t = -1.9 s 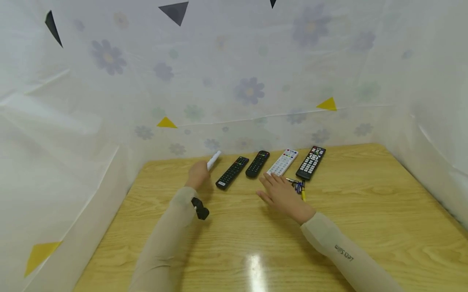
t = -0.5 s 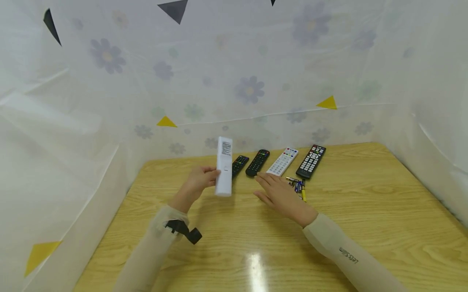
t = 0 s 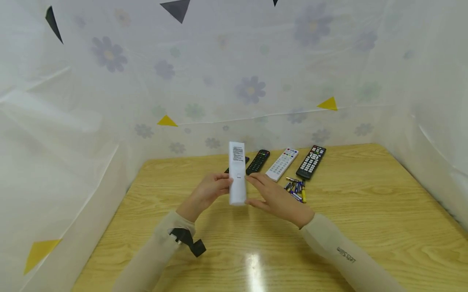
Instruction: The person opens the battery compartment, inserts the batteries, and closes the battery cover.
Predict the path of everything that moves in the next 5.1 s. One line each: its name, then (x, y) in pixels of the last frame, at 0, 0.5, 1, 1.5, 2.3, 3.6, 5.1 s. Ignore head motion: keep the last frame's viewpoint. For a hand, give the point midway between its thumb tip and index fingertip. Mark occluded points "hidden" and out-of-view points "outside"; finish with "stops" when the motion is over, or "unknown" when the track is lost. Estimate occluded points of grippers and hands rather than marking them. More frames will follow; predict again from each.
long white remote control: (237, 173) (244, 178) (246, 178) (247, 177) (244, 177) (238, 177) (240, 180)
white battery cover: (238, 190) (246, 195) (248, 195) (248, 195) (250, 192) (269, 209) (275, 214)
left hand: (235, 178) (244, 182) (246, 180) (246, 179) (244, 179) (237, 179) (239, 181)
right hand: (248, 190) (249, 196) (248, 198) (249, 197) (250, 187) (272, 209) (292, 201)

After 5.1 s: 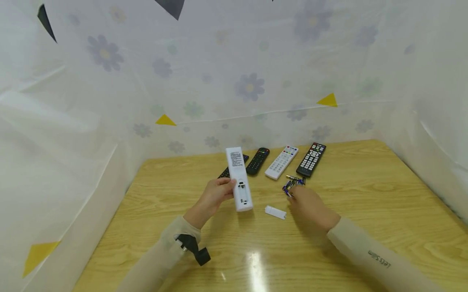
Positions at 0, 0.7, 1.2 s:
right hand: (292, 199) (306, 191) (307, 192)

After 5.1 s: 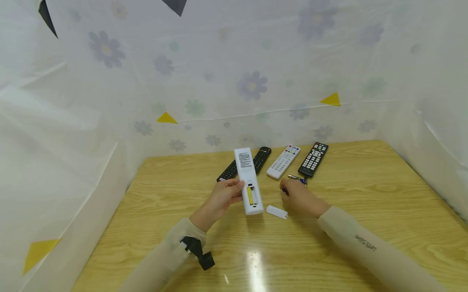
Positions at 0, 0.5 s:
right hand: (284, 192) (271, 187)

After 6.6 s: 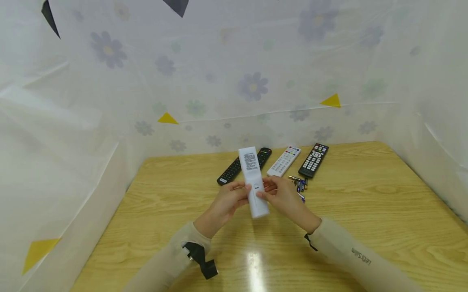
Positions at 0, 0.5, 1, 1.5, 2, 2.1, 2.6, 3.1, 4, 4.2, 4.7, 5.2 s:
long white remote control: (254, 182) (253, 182) (246, 182) (244, 184) (237, 188) (234, 190) (225, 199) (215, 210) (212, 216) (211, 216) stops
left hand: (254, 186) (253, 186) (248, 185) (244, 185) (231, 190) (229, 190) (220, 198) (212, 211) (209, 216) (208, 216) (207, 213) (216, 192)
right hand: (262, 188) (262, 189) (253, 188) (244, 189) (241, 193) (239, 194) (231, 203) (220, 217) (216, 226) (215, 226) (221, 222) (231, 209)

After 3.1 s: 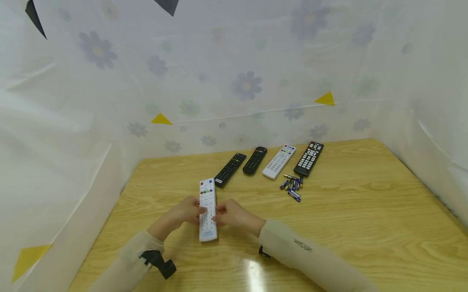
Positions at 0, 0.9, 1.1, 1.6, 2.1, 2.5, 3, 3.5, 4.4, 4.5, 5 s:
long white remote control: (208, 209) (205, 216) (204, 216) (203, 216) (203, 221) stops
left hand: (207, 211) (204, 217) (203, 217) (202, 213) (211, 192) (222, 180) (229, 173) (230, 173) (229, 170) (229, 170) (225, 172)
right hand: (215, 217) (211, 227) (210, 226) (216, 223) (227, 209) (242, 209) (253, 212) (260, 213) (261, 212) (260, 212) (262, 208)

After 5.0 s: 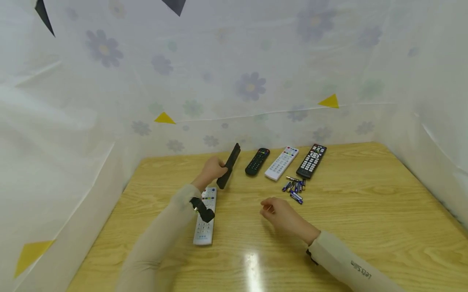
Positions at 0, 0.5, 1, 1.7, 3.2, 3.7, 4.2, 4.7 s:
long slim black remote control: (229, 165) (230, 166) (239, 171) (245, 178) (248, 180) (248, 180) (247, 178) (242, 176)
left hand: (228, 172) (229, 170) (238, 176) (245, 183) (248, 185) (249, 185) (248, 182) (243, 181)
right hand: (263, 209) (263, 202) (260, 192) (256, 184) (250, 200) (249, 197) (247, 193) (245, 187)

